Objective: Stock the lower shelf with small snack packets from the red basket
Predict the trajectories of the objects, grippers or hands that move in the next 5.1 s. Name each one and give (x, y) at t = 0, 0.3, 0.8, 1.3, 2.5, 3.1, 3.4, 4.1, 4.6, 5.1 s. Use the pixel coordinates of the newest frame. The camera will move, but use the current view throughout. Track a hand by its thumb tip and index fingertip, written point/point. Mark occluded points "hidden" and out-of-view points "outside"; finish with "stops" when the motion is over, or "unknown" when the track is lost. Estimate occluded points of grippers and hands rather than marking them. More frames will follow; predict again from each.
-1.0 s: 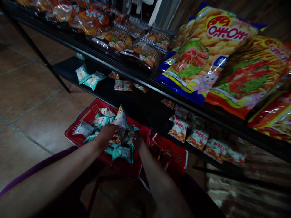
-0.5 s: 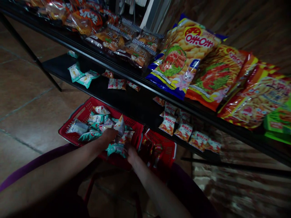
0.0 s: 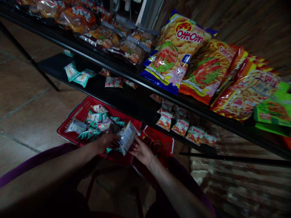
small white and orange snack packet with striped edges: (127, 137) (131, 132) (135, 136) (138, 135) (145, 138) (149, 135) (150, 135) (151, 134) (148, 132) (147, 135)
left hand: (121, 137)/(120, 139) (121, 131)/(119, 131) (137, 129)/(136, 128) (131, 123)/(132, 125) (140, 124)/(141, 129) (143, 143)/(139, 144) (142, 143)/(138, 145) (139, 139)/(139, 140) (133, 136)/(134, 140) (130, 133)/(133, 136)
right hand: (135, 136)/(133, 138) (138, 132)/(140, 132) (141, 132)/(140, 131) (146, 138)/(142, 133) (154, 132)/(155, 132) (160, 132)/(160, 130) (160, 132)/(160, 131) (161, 132)/(161, 133) (168, 129)/(155, 128) (161, 131)/(153, 130)

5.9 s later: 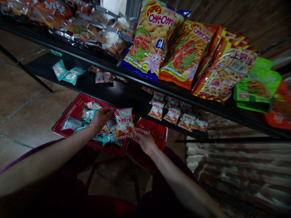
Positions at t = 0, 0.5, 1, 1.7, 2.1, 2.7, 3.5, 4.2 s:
small white and orange snack packet with striped edges: (124, 124) (124, 124) (125, 124) (132, 125) (134, 128) (135, 128) (136, 129) (135, 126)
right hand: (134, 131)/(136, 129) (133, 133)/(134, 131) (133, 133)/(135, 132) (144, 123)/(143, 122) (146, 123)/(147, 124) stops

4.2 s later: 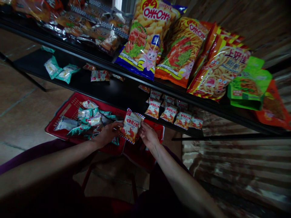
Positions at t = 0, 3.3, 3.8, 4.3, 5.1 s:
small white and orange snack packet with striped edges: (131, 125) (143, 93) (144, 93) (144, 93) (141, 93)
left hand: (121, 132)/(123, 126) (139, 93)/(140, 92) unknown

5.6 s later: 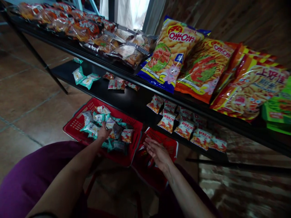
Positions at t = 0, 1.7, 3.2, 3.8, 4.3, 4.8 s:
small white and orange snack packet with striped edges: (110, 123) hidden (135, 138) (134, 140) (134, 139) (142, 138)
right hand: (148, 142)/(147, 139) (130, 140)/(131, 136) (143, 148)/(142, 145) (140, 152)/(139, 148) (140, 151)/(139, 147) (147, 150)/(148, 147)

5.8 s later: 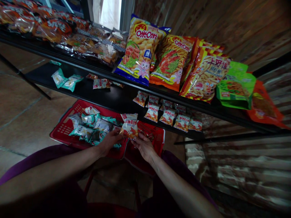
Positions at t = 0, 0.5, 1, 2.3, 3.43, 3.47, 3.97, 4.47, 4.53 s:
small white and orange snack packet with striped edges: (130, 125) (124, 130) (127, 128) (123, 126) (125, 131) stops
left hand: (126, 134)/(126, 131) (121, 125)/(120, 126) (119, 126)/(117, 127) (117, 121)/(121, 123) (114, 121)/(118, 122) (114, 121)/(118, 122) (114, 117)/(116, 118) (114, 118)/(116, 120) (114, 118)/(117, 120)
right hand: (135, 137)/(135, 134) (130, 141)/(129, 137) (131, 139)/(131, 135) (128, 146)/(123, 140) (135, 137)/(136, 134) (135, 137)/(136, 135) (134, 137)/(134, 134) (130, 140)/(130, 136) (131, 140)/(131, 135)

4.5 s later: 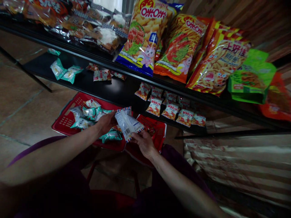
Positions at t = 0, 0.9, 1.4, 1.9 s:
small white and orange snack packet with striped edges: (128, 124) (133, 124) (138, 125) (134, 124)
left hand: (116, 111)/(119, 113) (128, 133)/(130, 121) (129, 129)/(129, 127) (132, 136)/(132, 136)
right hand: (132, 133)/(132, 129) (147, 124)/(144, 121) (149, 121)/(148, 122) (145, 121)/(145, 122)

